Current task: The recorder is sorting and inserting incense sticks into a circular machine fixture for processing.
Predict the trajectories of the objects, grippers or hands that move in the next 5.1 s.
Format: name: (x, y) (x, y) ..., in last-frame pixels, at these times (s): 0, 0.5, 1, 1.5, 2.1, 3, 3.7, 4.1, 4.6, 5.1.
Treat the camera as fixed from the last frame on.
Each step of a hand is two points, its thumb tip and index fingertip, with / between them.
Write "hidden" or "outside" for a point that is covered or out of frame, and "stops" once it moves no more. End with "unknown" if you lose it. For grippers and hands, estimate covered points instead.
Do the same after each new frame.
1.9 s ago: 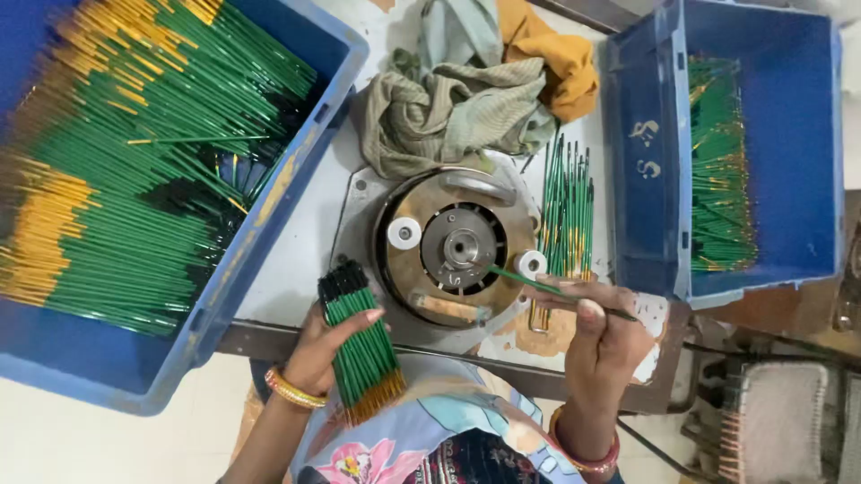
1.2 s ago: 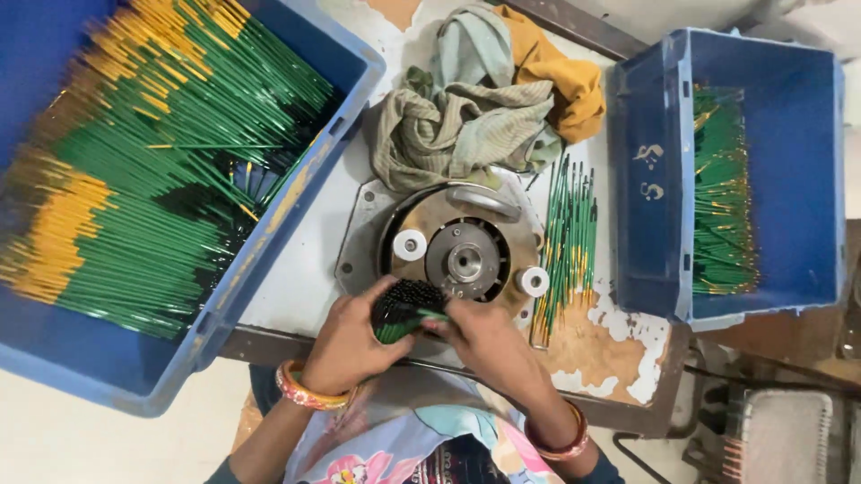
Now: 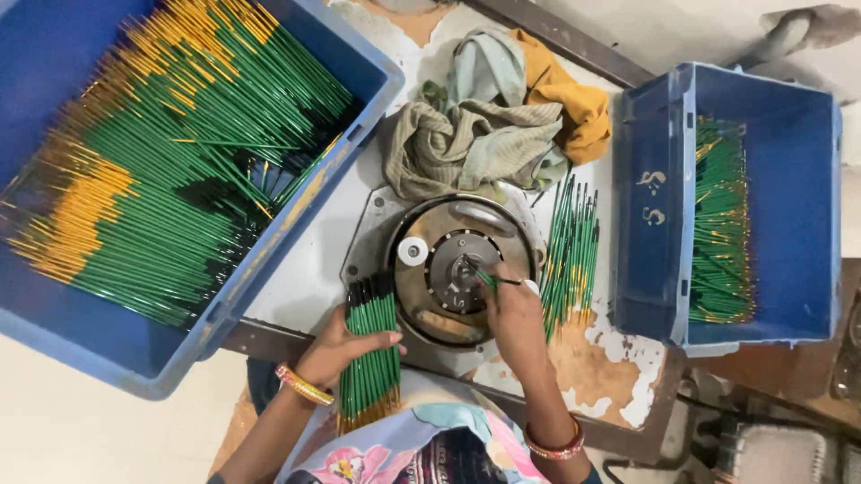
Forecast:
large bundle of green sticks: (370, 350) (390, 339) (375, 357) (372, 350) (392, 340) (386, 326) (401, 319) (364, 324) (380, 313) (376, 322)
small bunch of green sticks: (490, 280) (556, 324) (523, 303) (488, 281) (527, 321) (529, 289) (468, 319) (470, 283) (509, 280) (471, 313)
left hand: (397, 341)/(392, 316) (425, 343)/(420, 317) (399, 339)/(389, 310) (396, 321)/(381, 291) (430, 344)/(424, 311) (417, 325)/(412, 290) (424, 349)/(433, 308) (386, 330)/(378, 306) (411, 322)/(400, 296) (400, 344)/(395, 312)
right hand: (486, 291)/(490, 276) (501, 314)/(501, 310) (481, 305)/(474, 294) (498, 302)/(506, 271) (506, 322)/(514, 310) (510, 308)/(509, 284) (463, 328)/(472, 314) (479, 298)/(480, 271) (497, 306)/(502, 286) (447, 321)/(451, 297)

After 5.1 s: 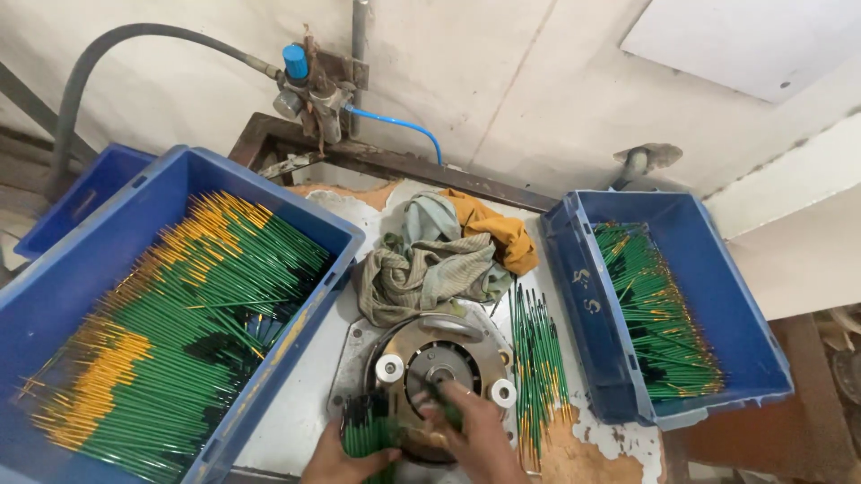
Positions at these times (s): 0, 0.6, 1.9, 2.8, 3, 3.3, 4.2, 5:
large bundle of green sticks: (366, 438) (347, 442) (372, 421) (367, 423) (349, 438) (372, 425) (381, 426) (379, 429)
small bunch of green sticks: (448, 407) (444, 382) (475, 372) (449, 374) (443, 385) (436, 417) (430, 433) (416, 433)
left hand: (390, 456)/(383, 425) (368, 450)/(366, 431) (399, 440)/(392, 418) (391, 431)/(377, 403) (369, 445)/(363, 429) (394, 437)/(386, 403) (394, 440)/(397, 415) (401, 451)/(398, 412)
right hand: (428, 419)/(427, 395) (459, 396)/(455, 367) (470, 402)/(474, 386) (464, 398)/(467, 365) (457, 401)/(451, 376) (426, 424)/(430, 399) (423, 445)/(433, 421) (423, 437)/(433, 413)

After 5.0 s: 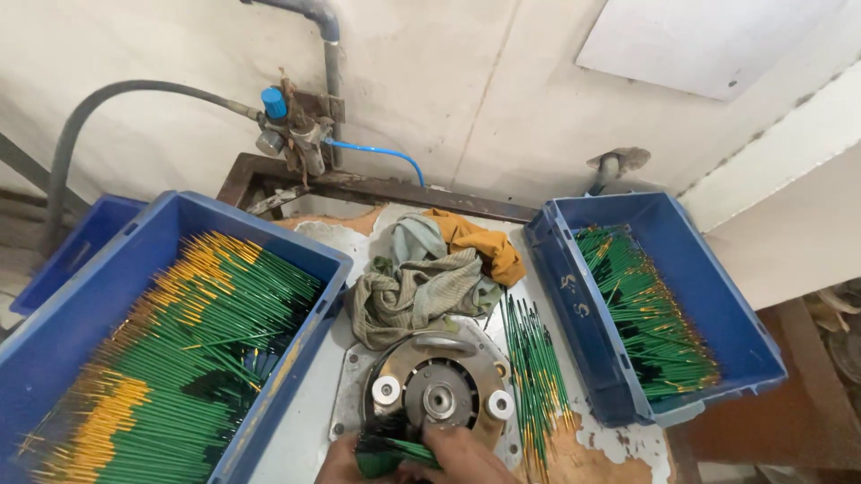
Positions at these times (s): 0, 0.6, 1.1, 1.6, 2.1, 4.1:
large bundle of green sticks: (379, 452) (345, 460) (363, 447) (358, 451) (353, 454) (370, 458)
small bunch of green sticks: (414, 452) (437, 401) (438, 393) (420, 436) (439, 398) (413, 458)
left hand: (402, 472)/(398, 433) (368, 471)/(364, 455) (390, 457)/(382, 439) unknown
right hand: (421, 455)/(430, 430) (448, 413)/(443, 391) (457, 412)/(461, 384) (412, 444)/(416, 419) (452, 415)/(450, 387) (414, 458)/(421, 426)

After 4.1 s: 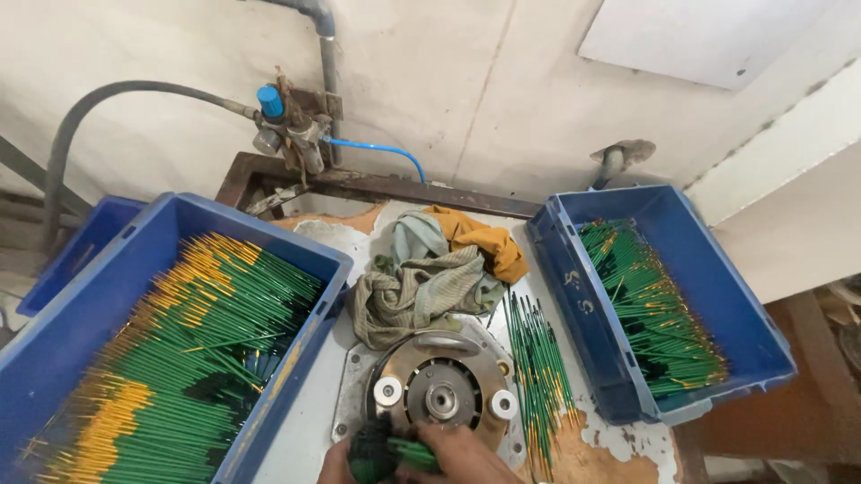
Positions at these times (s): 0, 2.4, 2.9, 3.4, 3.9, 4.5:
large bundle of green sticks: (371, 454) (362, 448) (362, 457) (361, 467) (360, 476) outside
small bunch of green sticks: (414, 454) (429, 428) (440, 393) (446, 438) (439, 393) (466, 415)
right hand: (414, 454)/(422, 422) (420, 440)/(426, 409) (455, 411)/(451, 381) (432, 450)/(439, 424) (451, 408)/(452, 378) (441, 432)/(454, 436)

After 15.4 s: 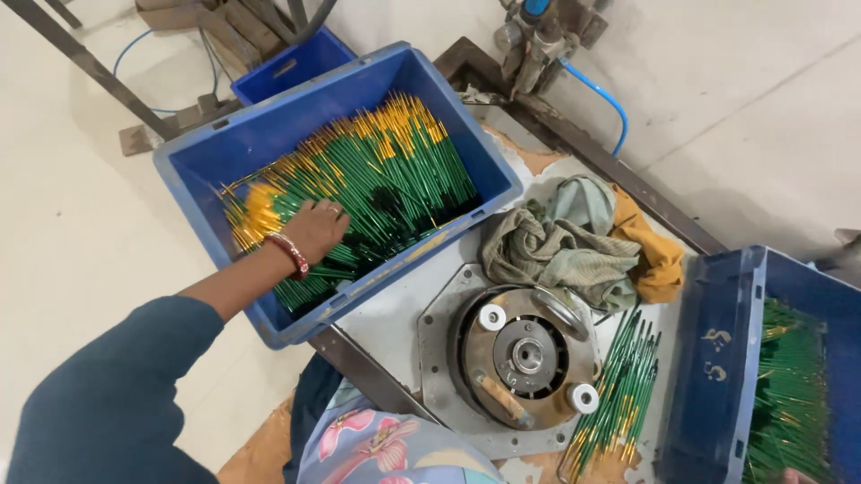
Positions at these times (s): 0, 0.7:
handful of green sticks: (320, 245) (338, 137)
left hand: (330, 234)/(340, 222) (345, 171)/(328, 137)
right hand: (821, 457)/(824, 460) (790, 478)/(794, 481)

